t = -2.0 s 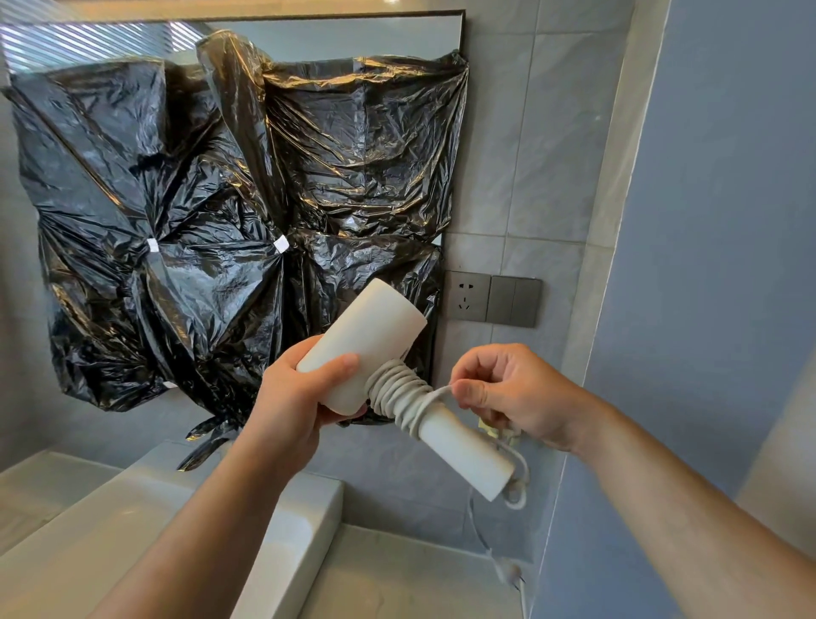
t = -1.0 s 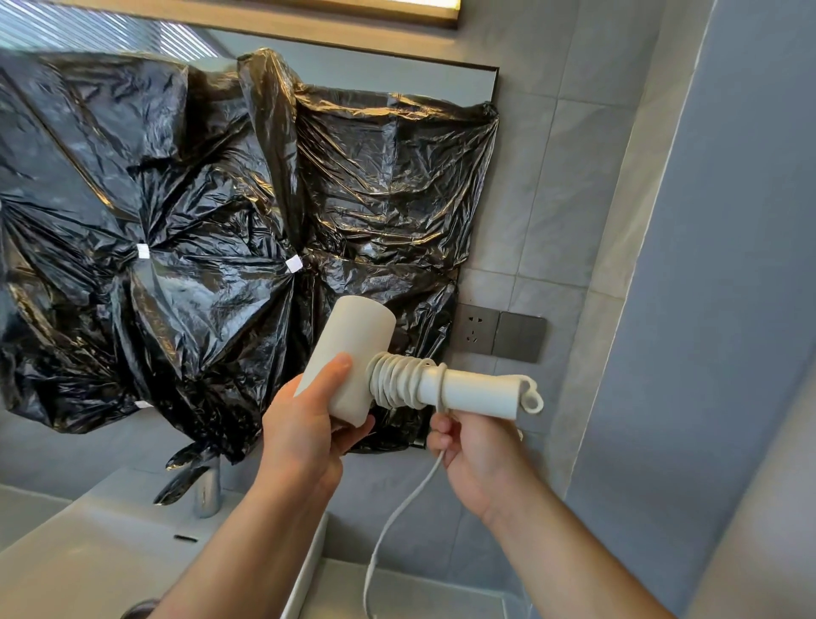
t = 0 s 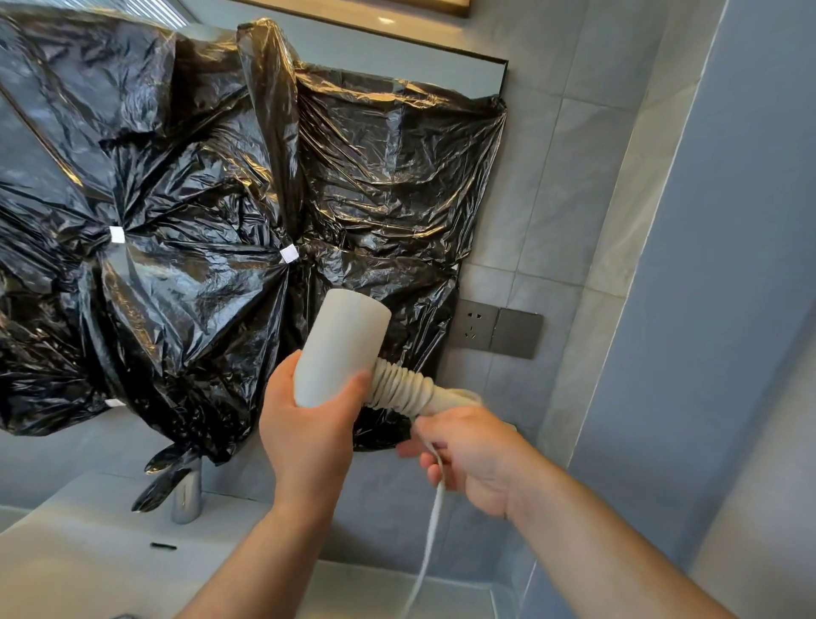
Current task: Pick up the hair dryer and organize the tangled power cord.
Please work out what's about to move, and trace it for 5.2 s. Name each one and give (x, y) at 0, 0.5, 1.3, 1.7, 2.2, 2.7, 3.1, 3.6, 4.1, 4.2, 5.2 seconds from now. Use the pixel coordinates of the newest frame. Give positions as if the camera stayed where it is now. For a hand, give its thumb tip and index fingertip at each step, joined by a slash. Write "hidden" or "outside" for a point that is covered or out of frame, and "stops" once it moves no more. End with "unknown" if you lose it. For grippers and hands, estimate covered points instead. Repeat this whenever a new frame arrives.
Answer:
white hair dryer with power cord: (379, 379) (379, 389) (396, 391) (382, 387) (373, 376) (378, 404) (375, 412) (393, 443) (417, 445) (412, 442) (395, 465)
left hand: (366, 368)/(338, 358) (365, 373)/(339, 342) (361, 363)/(362, 364) (341, 367)/(337, 373) (361, 370)/(325, 348) (367, 393)/(342, 348) (345, 382)/(342, 376) (379, 420)/(393, 446) (393, 425)/(378, 440) (426, 445)/(391, 380) (411, 457)/(407, 427)
right hand: (412, 424)/(405, 425) (449, 413)/(438, 411) (466, 405)/(456, 396) (443, 425)/(434, 408) (418, 470)/(409, 469) (437, 451)/(434, 455) (444, 434)/(437, 442) (430, 457)/(401, 405) (423, 380)/(422, 406) (423, 379)/(418, 407) (440, 391)/(445, 377)

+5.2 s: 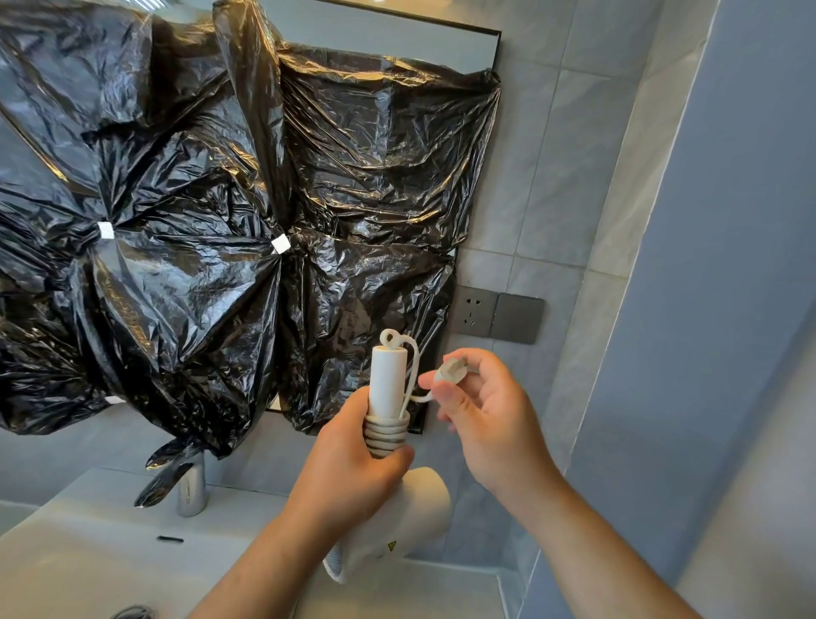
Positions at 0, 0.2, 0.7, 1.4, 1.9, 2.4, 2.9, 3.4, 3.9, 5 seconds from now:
white hair dryer with power cord: (388, 457) (392, 458) (398, 466) (400, 462) (414, 461) (420, 470) (417, 465) (423, 468) stops
left hand: (406, 448)/(401, 418) (414, 450)/(412, 416) (420, 459)/(433, 417) (426, 455)/(429, 428) (439, 455)/(428, 434) (439, 460)/(422, 435) (436, 456)/(416, 435) (441, 456)/(418, 441) (442, 460)/(421, 447) (435, 465)/(421, 445)
right hand: (432, 381)/(437, 366) (437, 369)/(426, 367) (436, 376)/(422, 346) (434, 389)/(422, 399) (441, 383)/(432, 402) (461, 394)/(479, 419) (461, 391)/(461, 402) (458, 400)/(469, 399) (460, 400)/(458, 384) (455, 396)/(446, 389)

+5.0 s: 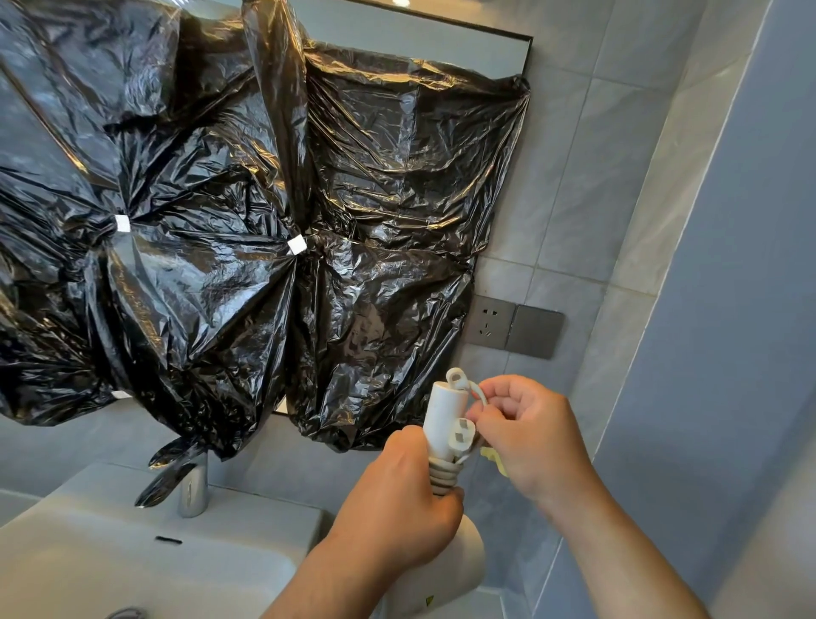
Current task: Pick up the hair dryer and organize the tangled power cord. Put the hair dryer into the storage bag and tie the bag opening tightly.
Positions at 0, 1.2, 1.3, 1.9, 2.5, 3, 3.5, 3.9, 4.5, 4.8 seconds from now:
white hair dryer with power cord: (441, 485) (432, 531) (431, 532) (430, 544) (423, 557) (423, 567) (417, 548) outside outside hidden
left hand: (451, 485)/(436, 463) (464, 508)/(456, 483) (463, 511)/(455, 478) (466, 518)/(458, 496) (462, 531)/(459, 484) (466, 542)/(456, 480) (331, 540)/(344, 513) outside unknown
right hand: (475, 413)/(466, 405) (471, 423)/(464, 388) (476, 417)/(459, 385) (466, 414)/(462, 389) (449, 415)/(450, 415) (443, 425)/(447, 422) (486, 425)/(496, 432) (465, 484)/(476, 494) outside outside

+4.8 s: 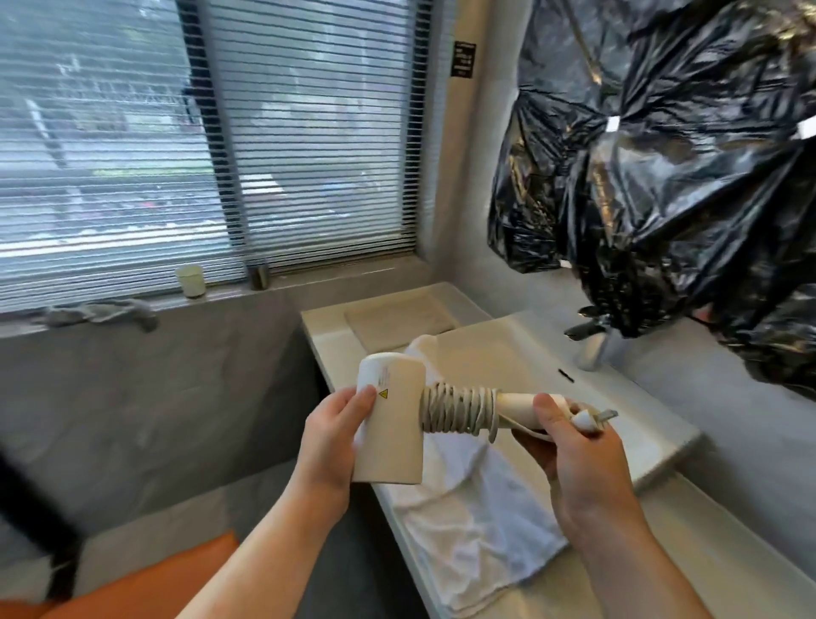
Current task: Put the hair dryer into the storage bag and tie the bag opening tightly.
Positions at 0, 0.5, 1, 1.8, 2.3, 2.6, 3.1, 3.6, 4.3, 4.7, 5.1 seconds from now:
white hair dryer with power cord: (430, 411) (371, 334) (305, 294) (324, 271) (357, 262) (378, 265) (417, 281) (432, 295) (434, 290) (440, 270) (415, 272)
beige drawstring storage bag: (399, 320) (399, 320) (399, 320) (399, 320) (399, 320) (399, 320) (399, 320) (390, 345) (376, 325) (381, 312) (379, 305)
left hand: (374, 391)/(391, 397) (332, 318)/(340, 328) (274, 283)/(281, 292) (301, 262)/(305, 271) (344, 259)/(338, 262) (366, 261)/(361, 262) (399, 271)/(402, 284) (427, 308)/(433, 309) (410, 300)/(423, 294) (408, 284)/(419, 276) (415, 274)/(419, 271)
right hand: (539, 397)/(542, 395) (445, 327)/(447, 328) (365, 289)/(364, 289) (370, 268)/(372, 271) (397, 261)/(398, 261) (410, 265)/(411, 269) (446, 281)/(446, 285) (462, 297)/(462, 302) (461, 292)/(464, 299) (464, 273)/(469, 279) (439, 274)/(444, 281)

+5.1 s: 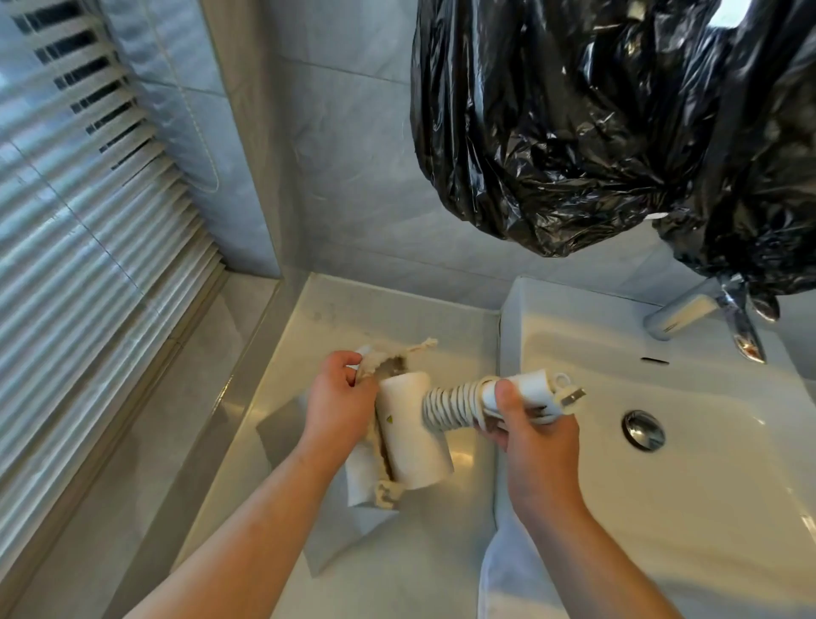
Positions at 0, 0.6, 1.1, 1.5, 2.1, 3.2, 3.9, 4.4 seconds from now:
white hair dryer with power cord: (436, 413) (450, 424) (444, 438) (443, 441) (424, 458) (413, 508) hidden hidden
beige drawstring storage bag: (338, 485) (363, 384) (329, 440) (341, 461) (324, 441) (368, 427) (352, 426) (353, 431)
left hand: (369, 374)/(366, 359) (400, 414)/(419, 393) (388, 420)/(392, 403) (406, 409)/(400, 391) (418, 407)/(410, 427) (349, 506)/(319, 496) (339, 533)/(330, 513) (300, 542)/(291, 541)
right hand: (499, 385)/(502, 382) (523, 413)/(525, 417) (457, 425)/(459, 431) (450, 432)/(450, 439) (423, 443)/(405, 461) (449, 506)/(452, 496) (384, 490)/(392, 471) (417, 521)/(422, 512)

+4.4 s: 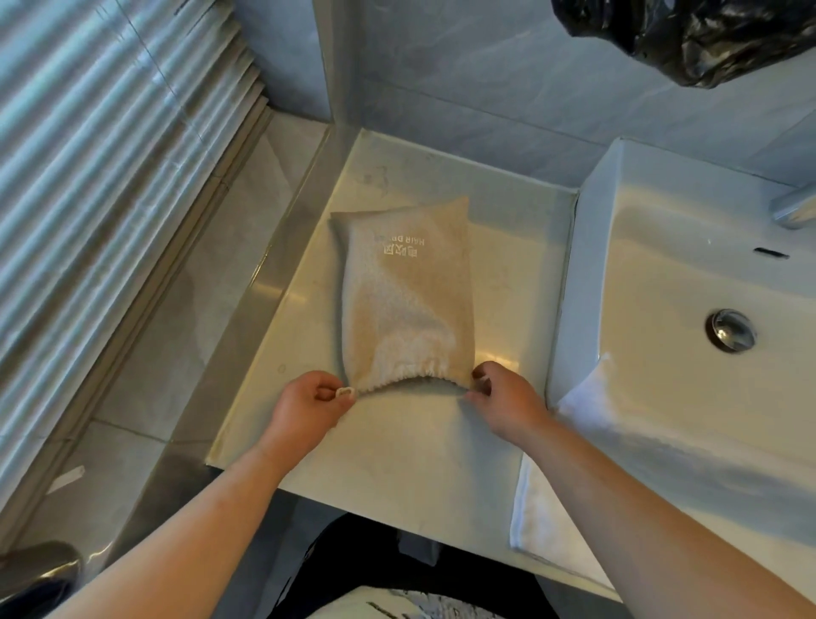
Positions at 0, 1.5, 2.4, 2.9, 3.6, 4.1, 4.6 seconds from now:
beige drawstring storage bag: (405, 300) (397, 315) (395, 306) (419, 299) (423, 324) (536, 318) outside
left hand: (352, 393)/(343, 391) (340, 400)/(336, 412) (344, 297)/(303, 271) (394, 242)/(369, 209) (394, 284)/(382, 293) (440, 268)/(450, 270) outside
right hand: (467, 390)/(471, 383) (447, 410)/(452, 425) (397, 396)/(398, 413) (441, 369)/(448, 364) (491, 337)/(499, 331) (663, 328)/(663, 307) outside

